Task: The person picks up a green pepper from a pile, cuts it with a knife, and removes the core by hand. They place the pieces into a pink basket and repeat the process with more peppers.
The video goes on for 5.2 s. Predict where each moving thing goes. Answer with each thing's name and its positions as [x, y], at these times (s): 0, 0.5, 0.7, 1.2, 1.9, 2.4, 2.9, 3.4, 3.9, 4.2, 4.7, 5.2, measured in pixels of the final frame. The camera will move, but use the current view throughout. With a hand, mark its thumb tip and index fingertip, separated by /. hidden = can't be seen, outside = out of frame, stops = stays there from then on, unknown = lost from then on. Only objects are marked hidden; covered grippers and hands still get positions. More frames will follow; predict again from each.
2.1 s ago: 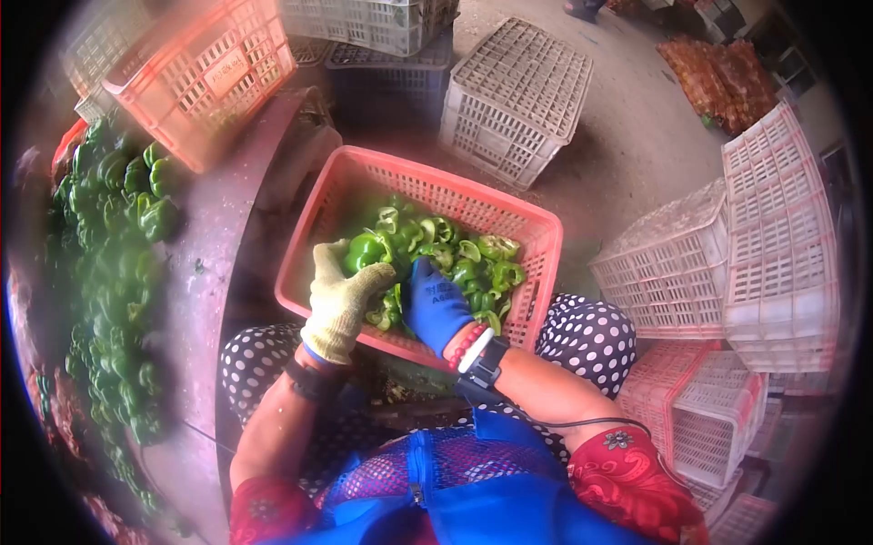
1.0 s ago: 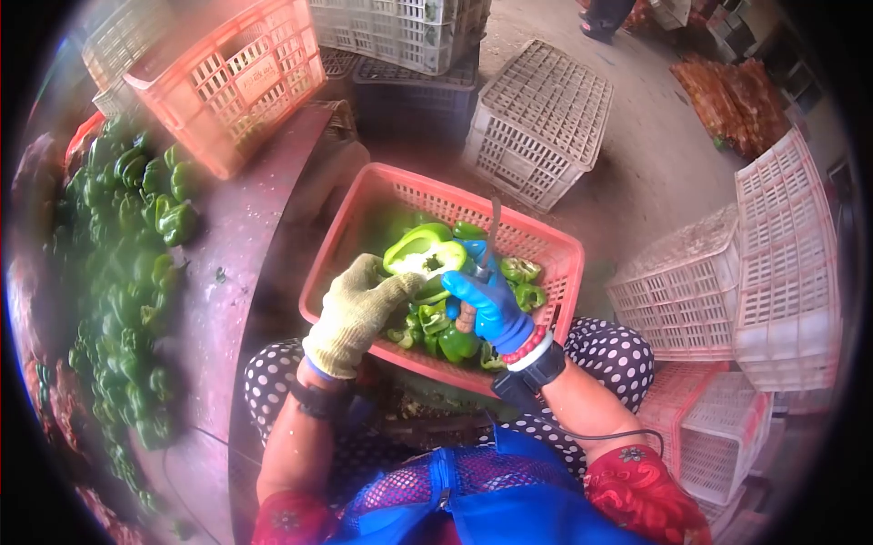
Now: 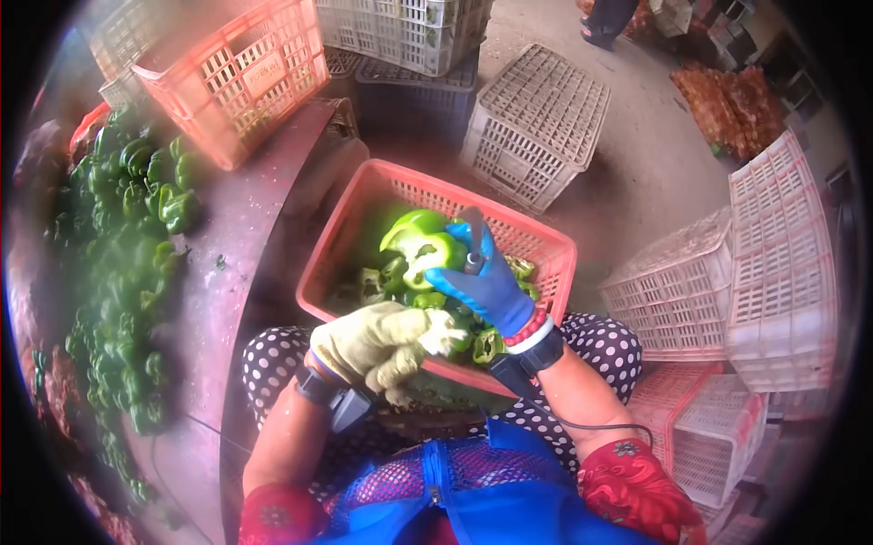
curved knife with wooden handle: [473, 252] [472, 304] [471, 282] [432, 296] [482, 252] [502, 247] [452, 258] [445, 269] [457, 266] [461, 275] [465, 288] [478, 312]
green bell pepper: hidden [151, 270] [151, 270] [191, 237] [412, 267] [361, 250] [396, 278] [385, 283] [368, 273] [368, 275] [373, 281] [428, 287]
left hand: [421, 314]/[430, 354] [233, 438]/[216, 439] [168, 296]/[158, 302] [194, 241]/[200, 240] [410, 252]/[424, 236] [344, 224]/[359, 214] [393, 255]/[404, 245] [365, 241]/[395, 246] [337, 227]/[390, 237] [335, 227]/[393, 239] [340, 225]/[396, 260] [433, 311]/[435, 258]
right hand: [431, 277]/[442, 229] [448, 262]/[447, 268] [457, 248]/[451, 261] [407, 275]/[403, 270] [450, 260]/[448, 263] [476, 234]/[476, 237] [425, 265]/[414, 267] [421, 285]/[413, 285] [425, 277]/[421, 274] [427, 286]/[427, 284] [436, 301]/[428, 300] [454, 277]/[449, 286]

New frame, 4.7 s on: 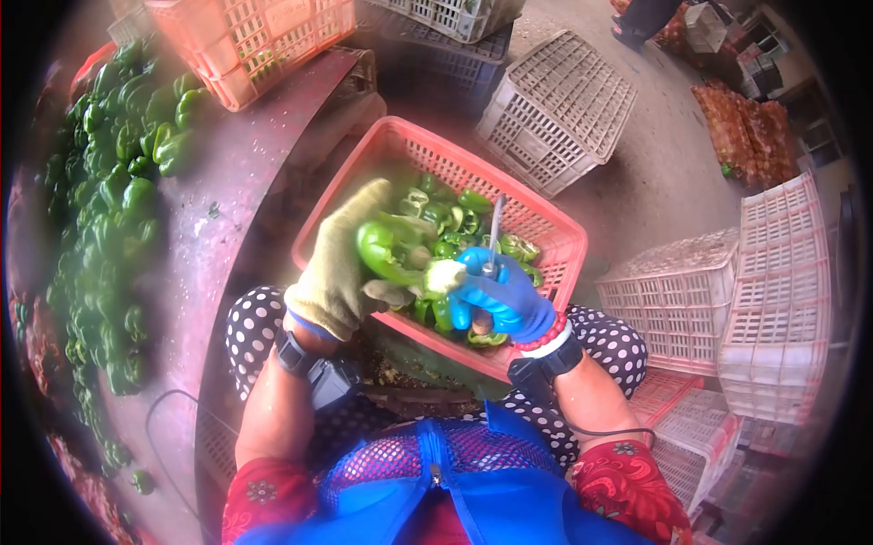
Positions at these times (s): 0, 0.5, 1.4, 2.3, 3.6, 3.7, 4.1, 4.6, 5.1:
curved knife with wooden handle: [490, 266] [494, 293] [472, 258] [438, 263] [614, 219] [623, 224] [653, 221] [657, 235] [656, 235]
green bell pepper: [394, 247] [448, 260] [441, 265] hidden hidden hidden hidden hidden hidden
left hand: [363, 179]/[421, 226] [452, 287]/[461, 230] [445, 292]/[451, 258] [177, 397]/[164, 380] [396, 275]/[384, 257] [399, 288]/[387, 273] [409, 279]/[401, 271] [502, 270]/[502, 255] [496, 348]/[502, 324]
right hand: [457, 276]/[446, 273] [474, 252]/[466, 261] [446, 272]/[439, 250] [437, 278]/[439, 264] [600, 214]/[592, 210] [612, 219]/[603, 214] [639, 212]/[630, 208] [647, 225]/[635, 219] [648, 223]/[636, 221]

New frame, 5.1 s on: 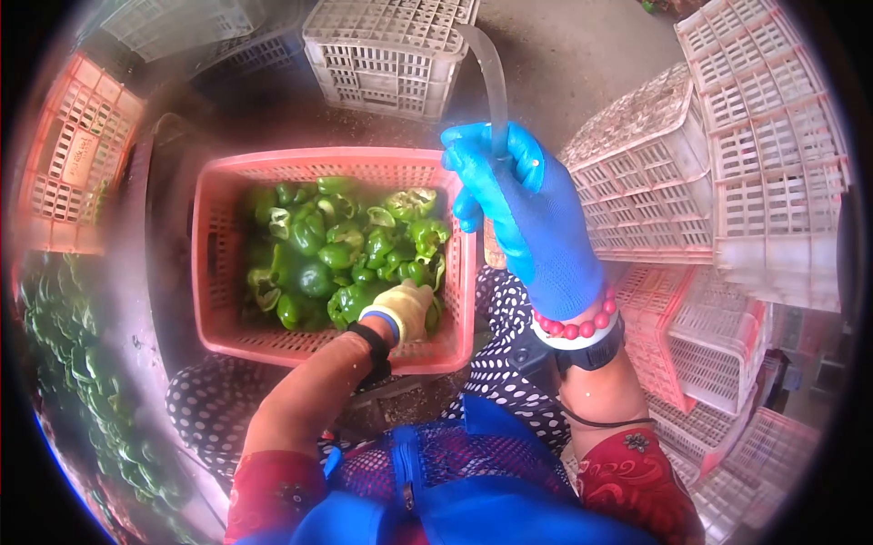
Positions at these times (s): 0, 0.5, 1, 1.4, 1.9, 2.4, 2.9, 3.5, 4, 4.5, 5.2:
curved knife with wooden handle: [499, 153] [499, 136] [450, 162] [447, 147] [423, 163] [447, 155] [469, 160] [505, 130] [518, 137] [478, 211] [488, 142]
left hand: [423, 333]/[421, 302] [439, 315]/[442, 302] [401, 336]/[393, 301] [406, 317]/[407, 292] [425, 307]/[437, 292] [427, 300]/[435, 289] [433, 309]/[430, 306] [427, 221]/[413, 238] [429, 199]/[410, 181] [440, 216]/[445, 216] [184, 323]/[177, 294]
right hand: [465, 144]/[455, 147] [453, 149]/[447, 134] [415, 167]/[410, 161] [410, 156]/[410, 143] [398, 173]/[401, 167] [420, 165]/[420, 156] [433, 181]/[440, 153] [470, 129]/[454, 125] [479, 147]/[469, 139] [477, 155]/[463, 155] [493, 55]/[444, 41]

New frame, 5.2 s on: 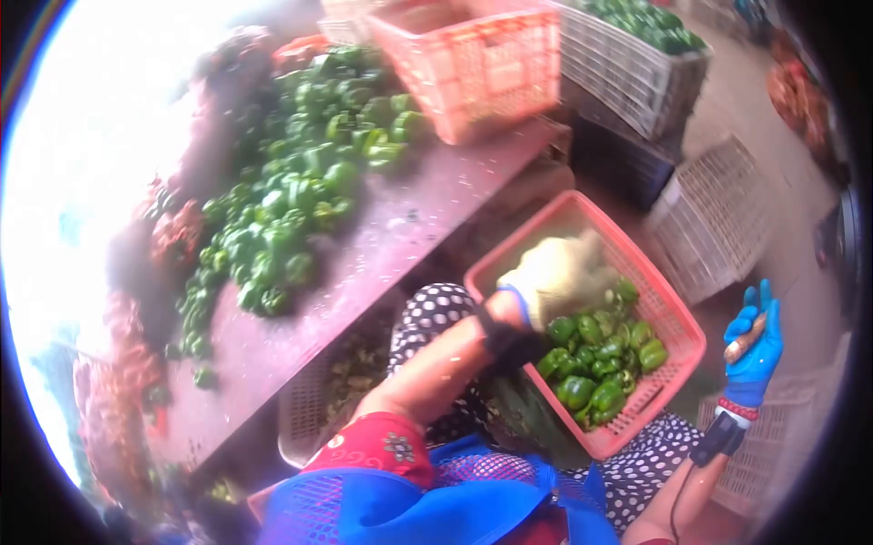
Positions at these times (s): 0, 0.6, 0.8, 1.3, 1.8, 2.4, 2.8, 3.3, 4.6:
curved knife with wooden handle: [747, 337] [605, 344] [594, 360] [607, 291] [635, 294] [635, 280] [628, 290] [595, 300] [610, 299]
green bell pepper: hidden [290, 264] [294, 259] [585, 271] [598, 244] [606, 253] [598, 283] hidden hidden
left hand: [608, 278]/[596, 258] [309, 260]/[284, 261] [308, 246]/[293, 249] [586, 272]/[583, 271] [582, 216]/[599, 240] [594, 250]/[602, 275] [613, 284]/[611, 278] [369, 291]/[350, 292] [586, 286]/[581, 274]
right hand: [775, 301]/[764, 279] [607, 300]/[597, 312] [596, 319]/[586, 325] [588, 282]/[582, 263] [619, 311]/[608, 271] [611, 270]/[615, 263] [611, 277]/[613, 278] [576, 309]/[582, 310] [604, 303]/[620, 270]

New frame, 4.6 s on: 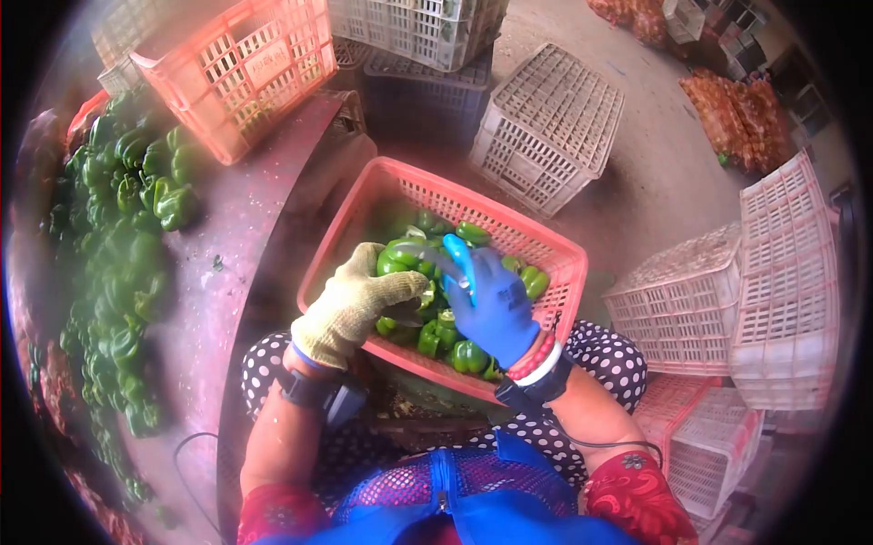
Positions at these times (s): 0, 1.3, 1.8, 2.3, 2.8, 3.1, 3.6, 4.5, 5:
curved knife with wooden handle: [457, 275] [471, 284] [503, 307] [476, 262] [472, 263] [471, 263] [474, 316] [501, 277] [440, 291]
green bell pepper: [405, 262] [429, 288] [397, 267] [453, 241] [438, 263] [435, 266] [452, 266] hidden hidden
green bell pepper: hidden hidden hidden hidden hidden hidden hidden [150, 296] [308, 265]
left hand: [419, 282]/[410, 263] [442, 318]/[438, 273] [394, 291]/[420, 242] [436, 247]/[427, 206] [438, 264]/[428, 268] [452, 280]/[436, 273] [417, 235]/[429, 271] [146, 316]/[141, 316] [299, 281]/[301, 229]
right hand: [452, 282]/[455, 239] [433, 295]/[427, 261] [484, 244]/[450, 246] [452, 265]/[450, 232] [449, 266]/[438, 237] [455, 261]/[436, 245] [476, 249]/[443, 250] [491, 238]/[480, 241] [427, 278]/[402, 251]

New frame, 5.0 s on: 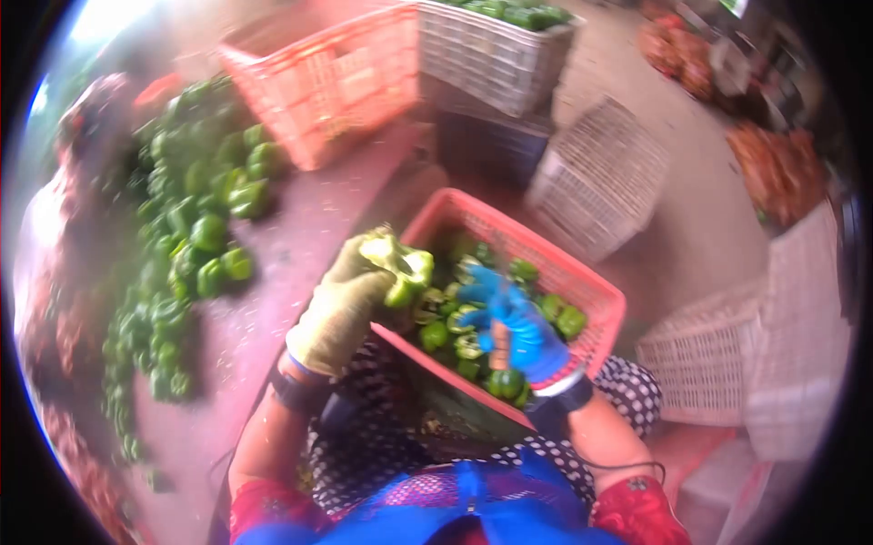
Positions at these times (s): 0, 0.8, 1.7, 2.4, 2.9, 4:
curved knife with wooden handle: [501, 307] [546, 292] [521, 300] [543, 301] [548, 291] [542, 290]
green bell pepper: [397, 267] [510, 295] hidden hidden hidden hidden
green bell pepper: hidden hidden [241, 228] [508, 280] [512, 285] [501, 292]
left hand: [388, 278]/[394, 237] [483, 237]/[503, 257] [257, 229]/[254, 225] [509, 279]/[507, 257] [530, 280]/[520, 282] [516, 270]/[511, 280]
right hand: [494, 292]/[471, 270] [518, 293]/[508, 272] [500, 298]/[498, 292] [512, 312]/[529, 255] [517, 298]/[513, 273] [509, 298]/[508, 271]

